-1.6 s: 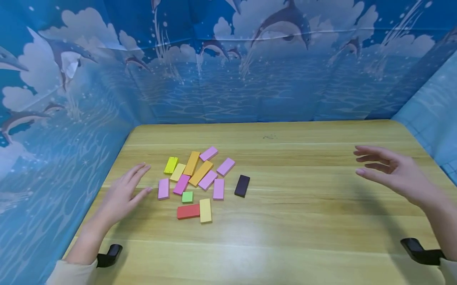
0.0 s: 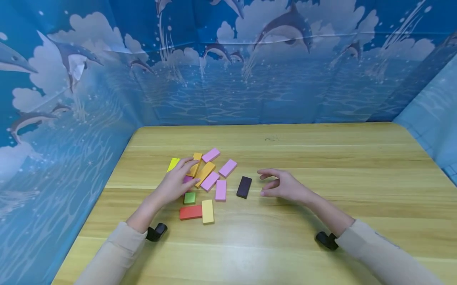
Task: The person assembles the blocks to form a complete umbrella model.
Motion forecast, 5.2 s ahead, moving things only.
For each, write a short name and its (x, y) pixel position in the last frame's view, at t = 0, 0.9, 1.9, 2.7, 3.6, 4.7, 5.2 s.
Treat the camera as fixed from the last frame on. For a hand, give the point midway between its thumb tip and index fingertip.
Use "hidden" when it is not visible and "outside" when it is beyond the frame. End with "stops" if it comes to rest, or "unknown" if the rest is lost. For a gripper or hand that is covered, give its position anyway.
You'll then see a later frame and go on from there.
dark brown block: (244, 187) (244, 187) (244, 187) (247, 187) (264, 200) (266, 222) (264, 224)
light pink block: (228, 168) (228, 168) (229, 167) (232, 168) (245, 169) (259, 190) (260, 195)
left hand: (207, 170) (231, 165) (236, 168) (241, 168) (252, 169) (267, 190) (268, 195)
right hand: (266, 183) (254, 186) (253, 188) (255, 189) (272, 201) (274, 224) (272, 226)

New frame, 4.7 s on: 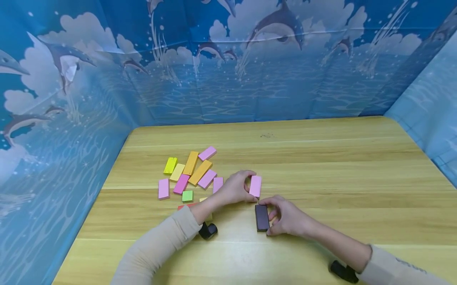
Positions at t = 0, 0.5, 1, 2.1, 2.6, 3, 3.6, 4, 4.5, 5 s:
light pink block: (255, 186) (257, 191) (257, 193) (258, 196) stops
left hand: (263, 186) (264, 191) (263, 194) (263, 195) (264, 196) (264, 196) (262, 193) (257, 189) (239, 178) (224, 179)
right hand: (270, 219) (269, 221) (268, 222) (270, 215) (270, 214) (269, 214) (272, 208) (271, 205) (268, 209) (267, 213)

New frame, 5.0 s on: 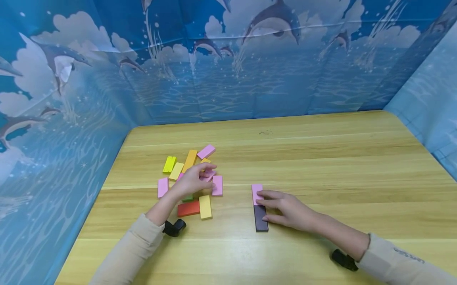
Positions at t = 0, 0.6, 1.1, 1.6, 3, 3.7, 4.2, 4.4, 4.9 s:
light pink block: (218, 185) (218, 185) (217, 185) (221, 177) (241, 174) (249, 173) (254, 174) stops
left hand: (223, 177) (223, 182) (225, 187) (227, 178) (248, 175) (257, 174) (261, 173) stops

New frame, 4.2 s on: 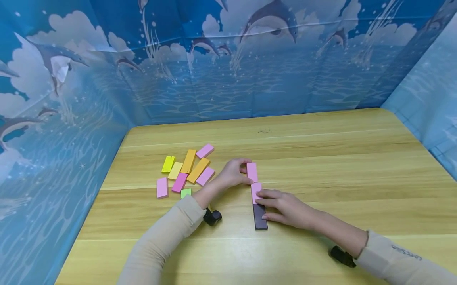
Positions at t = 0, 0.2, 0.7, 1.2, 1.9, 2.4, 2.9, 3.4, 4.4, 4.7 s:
left hand: (260, 172) (260, 171) (261, 171) (261, 172) (261, 172) (261, 172) (258, 170) (247, 170) (213, 180) (209, 181)

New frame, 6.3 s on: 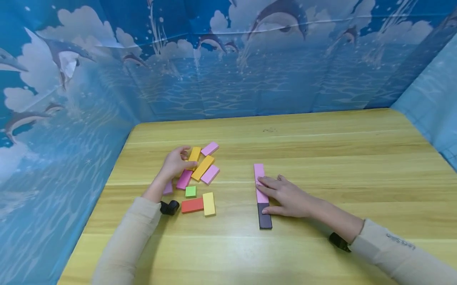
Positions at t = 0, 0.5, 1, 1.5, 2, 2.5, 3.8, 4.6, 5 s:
long orange block: (194, 157) (193, 158) (193, 158) (193, 157) (192, 154) (194, 151) (216, 153) (233, 158) (238, 160)
left hand: (201, 154) (202, 155) (202, 157) (203, 158) (201, 154) (202, 151) (225, 153) (241, 158) (246, 160)

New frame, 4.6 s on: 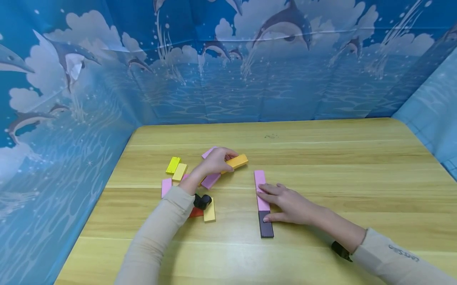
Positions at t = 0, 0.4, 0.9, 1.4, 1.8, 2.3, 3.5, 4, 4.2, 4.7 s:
long orange block: (235, 163) (239, 165) (242, 167) stops
left hand: (243, 163) (247, 165) (250, 167) (251, 167) (252, 166) (253, 167) (254, 167) (253, 170) (259, 184) (274, 208)

